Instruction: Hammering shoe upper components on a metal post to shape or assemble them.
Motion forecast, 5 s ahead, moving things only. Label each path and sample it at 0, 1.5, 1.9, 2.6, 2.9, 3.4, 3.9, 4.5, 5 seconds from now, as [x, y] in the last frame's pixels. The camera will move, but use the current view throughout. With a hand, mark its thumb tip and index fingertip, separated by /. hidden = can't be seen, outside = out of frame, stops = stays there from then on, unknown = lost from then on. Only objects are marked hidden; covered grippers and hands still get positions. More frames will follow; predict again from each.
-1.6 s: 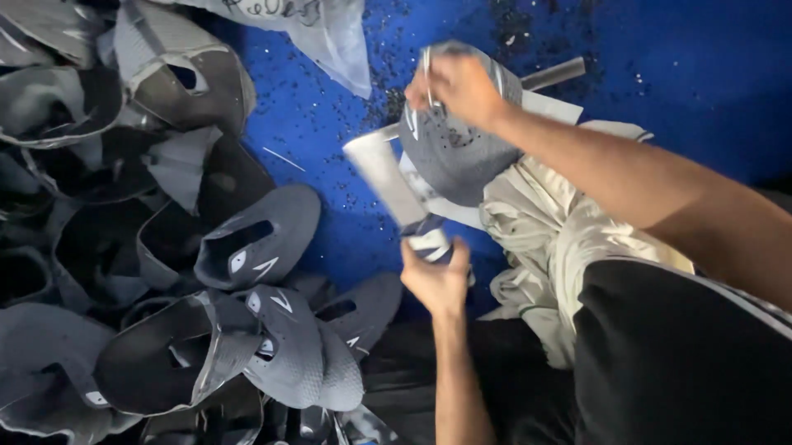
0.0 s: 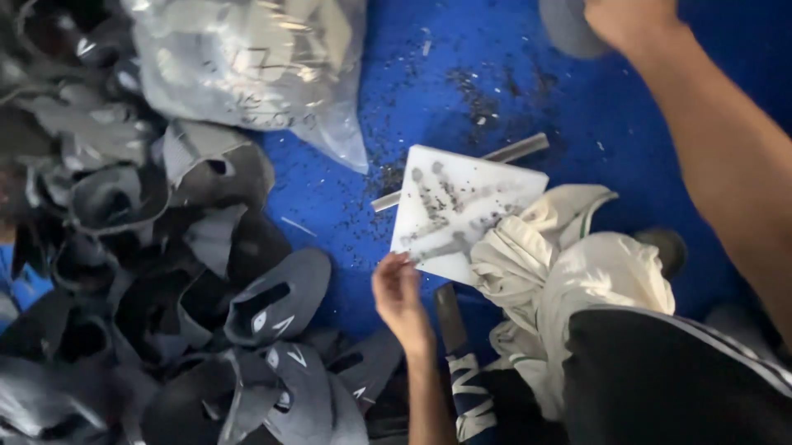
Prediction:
flat metal striking bar with wrapped handle: [460, 358] [460, 358] [460, 358] [452, 330] [446, 336] [448, 255] outside [369, 442] [258, 416]
small metal hole punch: hidden hidden hidden [428, 172] [433, 188] [430, 180] [427, 172] [425, 167] [418, 158]
left hand: [407, 268]/[392, 254] [413, 257]/[422, 220] [413, 256]/[427, 223] [473, 362]/[423, 328] [463, 382]/[416, 339] [457, 305]/[432, 298] [398, 374]/[364, 377] [409, 346]/[375, 349] [400, 332]/[373, 333]

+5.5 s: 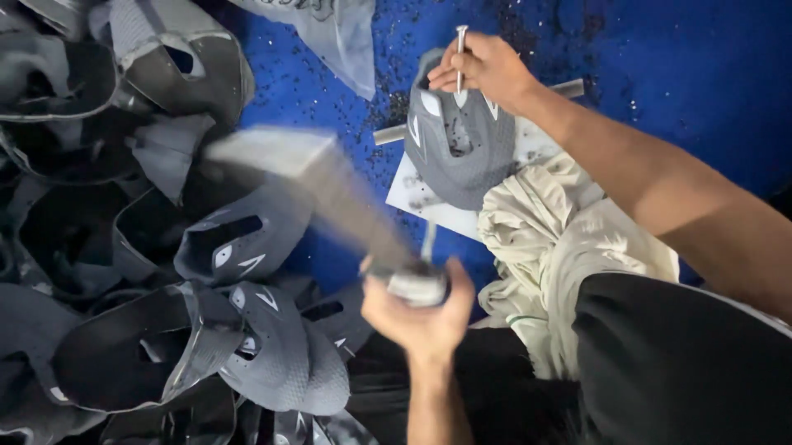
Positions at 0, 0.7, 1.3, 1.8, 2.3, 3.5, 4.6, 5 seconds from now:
flat metal striking bar with wrapped handle: [346, 210] [374, 245] [410, 224] [425, 197] [423, 188] [409, 211] hidden hidden
small metal hole punch: [460, 59] [423, 129] [436, 131] hidden hidden [436, 76] [503, 238] hidden
left hand: [455, 254]/[423, 250] [440, 279]/[413, 281] [452, 261]/[426, 253] [451, 248]/[428, 244] [447, 241]/[425, 240] [453, 253]/[426, 240] [473, 266]/[471, 242] [495, 221]/[500, 210]
right hand: [454, 53]/[451, 60] [424, 131]/[419, 131] [433, 136]/[422, 136] [435, 137]/[425, 134] [429, 128]/[419, 124] [432, 85]/[426, 81] [538, 235]/[517, 231] [615, 290]/[593, 266]

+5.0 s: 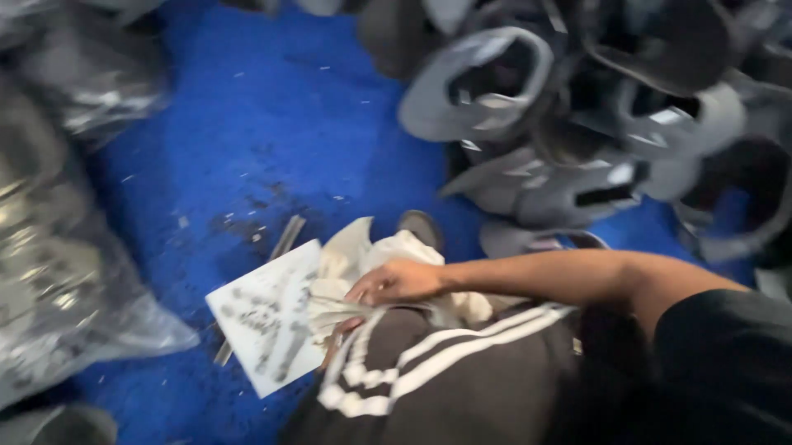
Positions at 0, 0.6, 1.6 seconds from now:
left hand: [353, 317]/[350, 306] [345, 310]/[346, 299] [273, 388]/[271, 374]
right hand: [371, 305]/[351, 304] [730, 183]/[723, 182] [460, 57]/[475, 59]

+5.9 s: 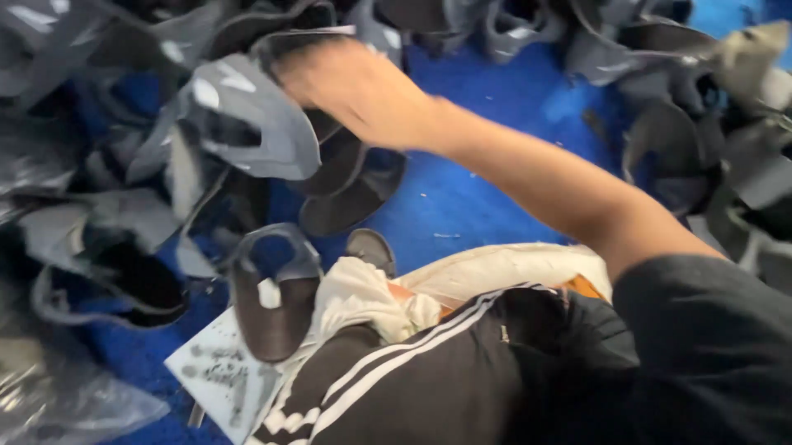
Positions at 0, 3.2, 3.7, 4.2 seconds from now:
grey shoe upper with white logo: [251, 117] [227, 140] stops
grey shoe upper with dark lining: hidden [344, 27] [339, 114] [339, 114]
grey shoe upper with white logo: hidden hidden [500, 42] [489, 67]
right hand: [333, 89]/[305, 75] [386, 80]/[378, 72] [521, 40]/outside [490, 97]/[496, 83]

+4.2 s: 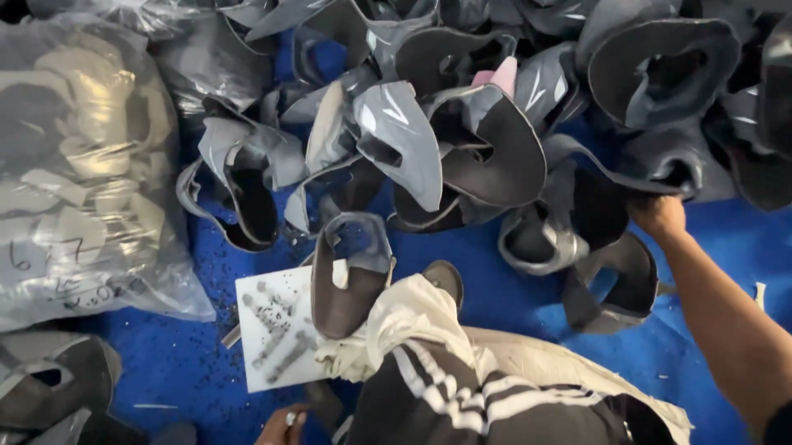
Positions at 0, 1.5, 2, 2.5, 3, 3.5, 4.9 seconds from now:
small metal hole punch: [291, 420] hidden hidden outside outside [271, 330] hidden
pink paper slip: [497, 78] [495, 33] [494, 29] [345, 170] [125, 376] [203, 272] [203, 272]
white square cutting board: [285, 328] [285, 328] [285, 328] [285, 328] [285, 328] [285, 328] [304, 295]
grey shoe upper with white logo: [637, 167] [602, 66] [602, 66] hidden hidden hidden hidden
right hand: [626, 196]/[639, 186] [485, 77]/[473, 56] [484, 87]/[473, 68] unknown

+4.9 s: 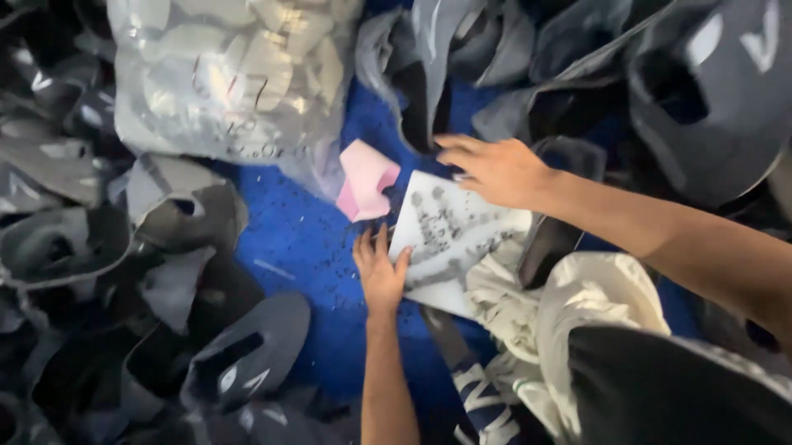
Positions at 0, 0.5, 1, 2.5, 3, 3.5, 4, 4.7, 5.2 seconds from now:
flat metal striking bar with wrapped handle: [468, 377] [468, 377] [458, 367] hidden [460, 409] [460, 409] [460, 409] [460, 409] [451, 385]
small metal hole punch: hidden hidden hidden [394, 126] [408, 115] [425, 102] [434, 143] [445, 198] [438, 210]
grey shoe upper with dark lining: [559, 210] [559, 210] [559, 210] [475, 343] [447, 314] [386, 132] [440, 229] [436, 220] [436, 220]
grey shoe upper with dark lining: [402, 77] [402, 77] [402, 77] [397, 62] hidden hidden hidden hidden hidden
left hand: [409, 253]/[383, 230] [458, 289]/[420, 267] [500, 399]/[447, 353] [445, 373]/[443, 341] [408, 357]/[405, 315] [349, 156]/[338, 142] [434, 291]/[448, 250] [484, 386]/[439, 354] [494, 425]/[445, 386]
right hand: [466, 184]/[447, 160] [571, 77]/[549, 55] [592, 100]/[563, 74] [392, 138]/[393, 116] [642, 163]/[605, 131] [414, 126]/[420, 104] [528, 256]/[467, 225] [443, 213]/[441, 215] [438, 219]/[439, 219]

